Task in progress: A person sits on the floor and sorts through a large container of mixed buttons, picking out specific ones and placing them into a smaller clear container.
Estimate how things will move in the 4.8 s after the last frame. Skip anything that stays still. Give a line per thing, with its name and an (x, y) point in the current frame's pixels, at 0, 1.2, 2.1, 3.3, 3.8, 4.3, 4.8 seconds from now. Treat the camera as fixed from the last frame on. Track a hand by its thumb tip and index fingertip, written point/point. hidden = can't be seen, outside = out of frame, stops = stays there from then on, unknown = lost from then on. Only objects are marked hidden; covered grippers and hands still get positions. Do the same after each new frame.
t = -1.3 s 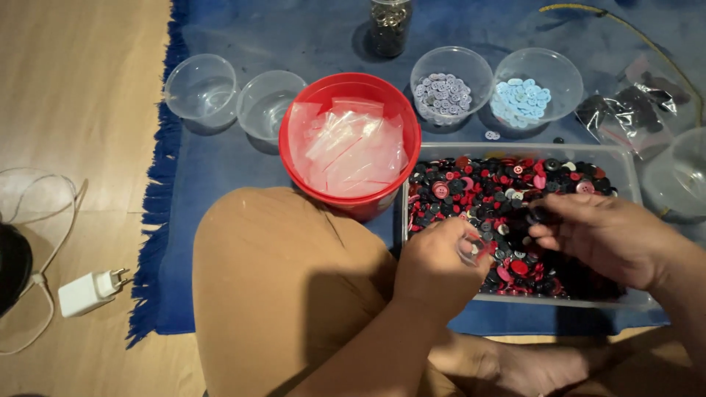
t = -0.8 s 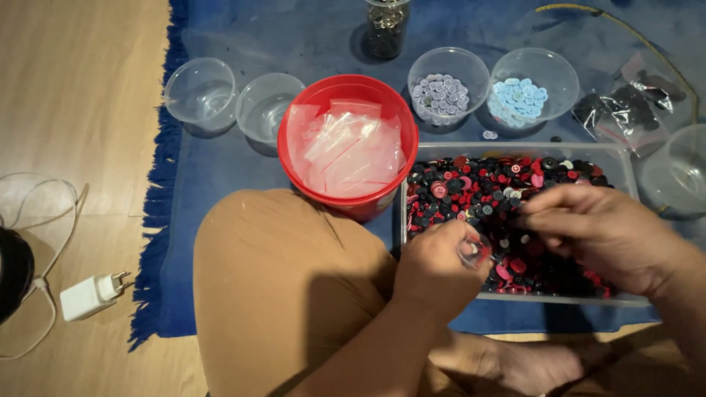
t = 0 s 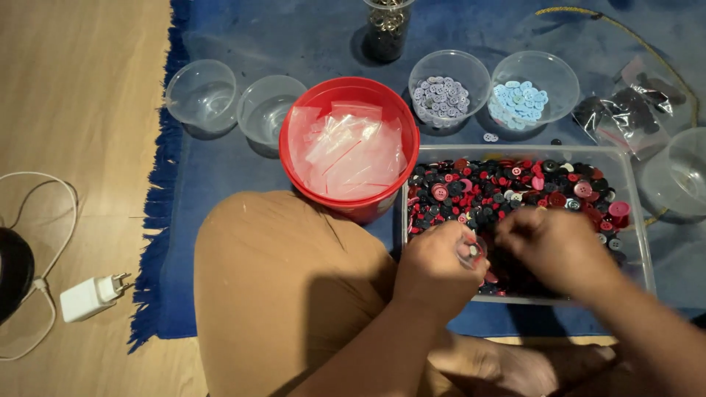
right hand: (507, 242)/(506, 236) (564, 211)/(557, 208) (524, 249)/(520, 236) (554, 230)/(543, 225) (488, 274)/(474, 265) (482, 272)/(480, 264) (548, 251)/(552, 231)

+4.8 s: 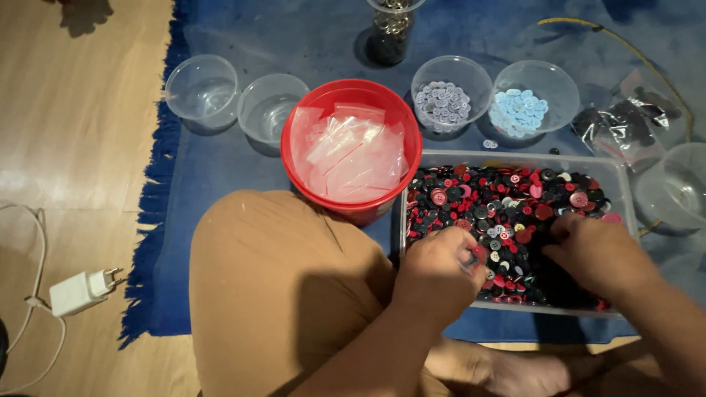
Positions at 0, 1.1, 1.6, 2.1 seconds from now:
right hand: (545, 255)/(550, 235) (562, 248)/(560, 245) (513, 256)/(510, 241) (602, 203)/(585, 195)

